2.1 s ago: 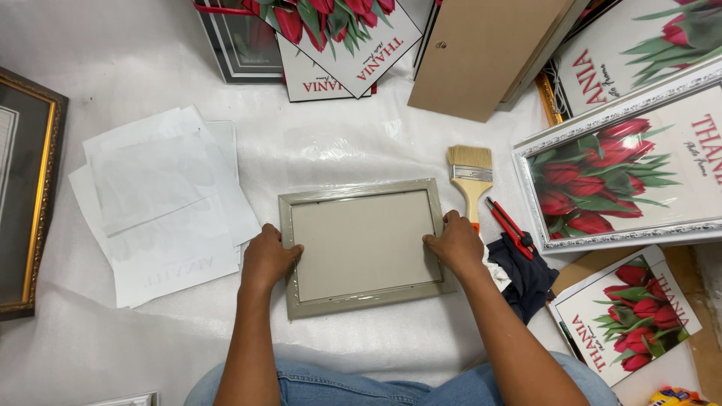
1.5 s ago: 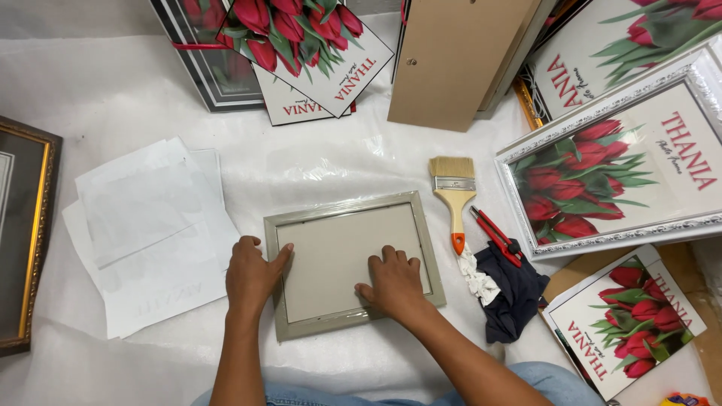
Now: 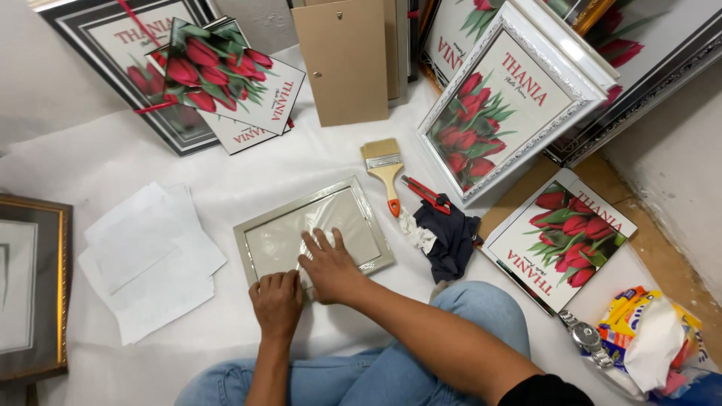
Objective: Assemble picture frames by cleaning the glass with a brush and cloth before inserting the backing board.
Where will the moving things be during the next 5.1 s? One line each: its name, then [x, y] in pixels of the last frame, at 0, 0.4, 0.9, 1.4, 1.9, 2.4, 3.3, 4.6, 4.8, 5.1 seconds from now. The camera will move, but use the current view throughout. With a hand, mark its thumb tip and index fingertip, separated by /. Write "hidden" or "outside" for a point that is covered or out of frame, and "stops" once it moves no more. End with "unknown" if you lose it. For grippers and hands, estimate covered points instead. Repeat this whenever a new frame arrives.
left hand: [295, 276]/[293, 271] [302, 289]/[300, 284] [319, 303]/[305, 276] [313, 312]/[305, 283] [314, 308]/[307, 261] [317, 306]/[306, 255] [322, 302]/[311, 256] [296, 239]/[265, 224] [296, 238]/[265, 225] [318, 236]/[294, 219]
right hand: [318, 282]/[308, 257] [357, 278]/[347, 256] [360, 286]/[349, 258] [354, 300]/[347, 264] [346, 307]/[342, 265] [339, 297]/[321, 246] [333, 269]/[324, 235] [333, 272]/[329, 241] stops

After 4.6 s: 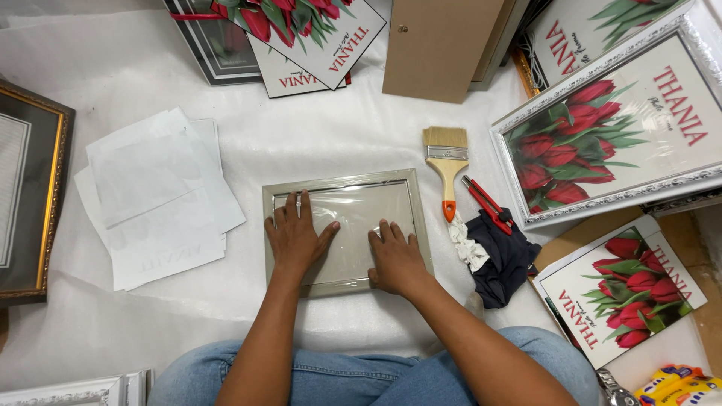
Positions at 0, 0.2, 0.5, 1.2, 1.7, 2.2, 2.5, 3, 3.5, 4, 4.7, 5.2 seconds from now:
brown backing board: [438, 43] [438, 43] [438, 43] [438, 43] [438, 43] [438, 43] [438, 43] [438, 43] [438, 43] [438, 43] [438, 43] [449, 22]
left hand: [338, 223]/[303, 197] [337, 222]/[303, 198] [363, 225]/[337, 198] [383, 213]/[375, 186] [378, 231]/[376, 203] [348, 316]/[337, 279] [347, 319]/[334, 281] [359, 324]/[342, 282] [355, 323]/[341, 282] [362, 291]/[344, 255] [400, 114]/[388, 105] [402, 61]/[384, 41]
right hand: [375, 272]/[374, 234] [375, 272]/[374, 235] [374, 273]/[374, 235] [376, 271]/[376, 252] [381, 270]/[382, 259] [377, 273]/[375, 259] [370, 280]/[368, 260] [383, 288]/[384, 265] [378, 292]/[379, 267] [371, 271]/[374, 236] [412, 186]/[440, 158] [431, 168]/[449, 150]

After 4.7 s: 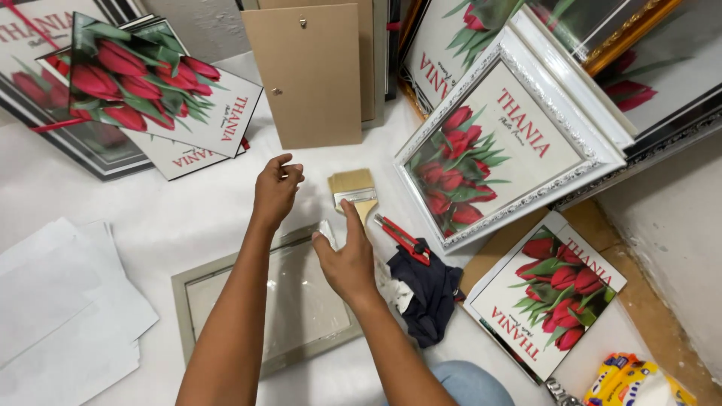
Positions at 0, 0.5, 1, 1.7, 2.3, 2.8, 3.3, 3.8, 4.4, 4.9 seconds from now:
brown backing board: [309, 78] [315, 76] [276, 90] [244, 254] [221, 269] [239, 274] [238, 288] [236, 300] [239, 304] [244, 307]
left hand: [299, 166]/[289, 158] [295, 112]/[274, 97] [225, 129]/[222, 117] unknown
right hand: [315, 239]/[342, 203] [329, 217]/[347, 193] [334, 212]/[366, 184] [313, 241]/[311, 232] [304, 248]/[305, 238] [319, 258]/[320, 250] [321, 269]/[319, 261] [323, 279]/[321, 270] [292, 281]/[291, 221] [290, 279]/[261, 244]

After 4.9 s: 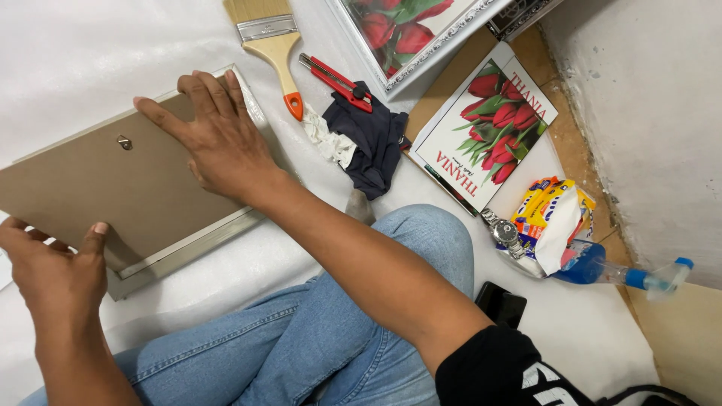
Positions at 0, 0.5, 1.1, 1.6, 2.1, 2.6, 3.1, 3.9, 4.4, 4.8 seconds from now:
brown backing board: [135, 180] [135, 185] [126, 192] [91, 168] [121, 193] [135, 201] [150, 182] [157, 186] [162, 188] [167, 192]
left hand: [94, 233]/[20, 217] [274, 253]/[241, 211] [278, 247]/[246, 212] [275, 249]/[235, 205] [284, 251]/[243, 210] [282, 254]/[247, 212] [281, 254]/[246, 211] [283, 254]/[248, 214] [284, 255]/[249, 216] [284, 255]/[255, 221]
right hand: [200, 149]/[139, 99] [203, 150]/[142, 105] [194, 145]/[150, 117] [165, 122]/[145, 116] [174, 144]/[150, 142] [169, 159]/[153, 147] [194, 151]/[136, 118] [191, 152]/[137, 122] [190, 154]/[137, 124] [194, 155]/[142, 128]

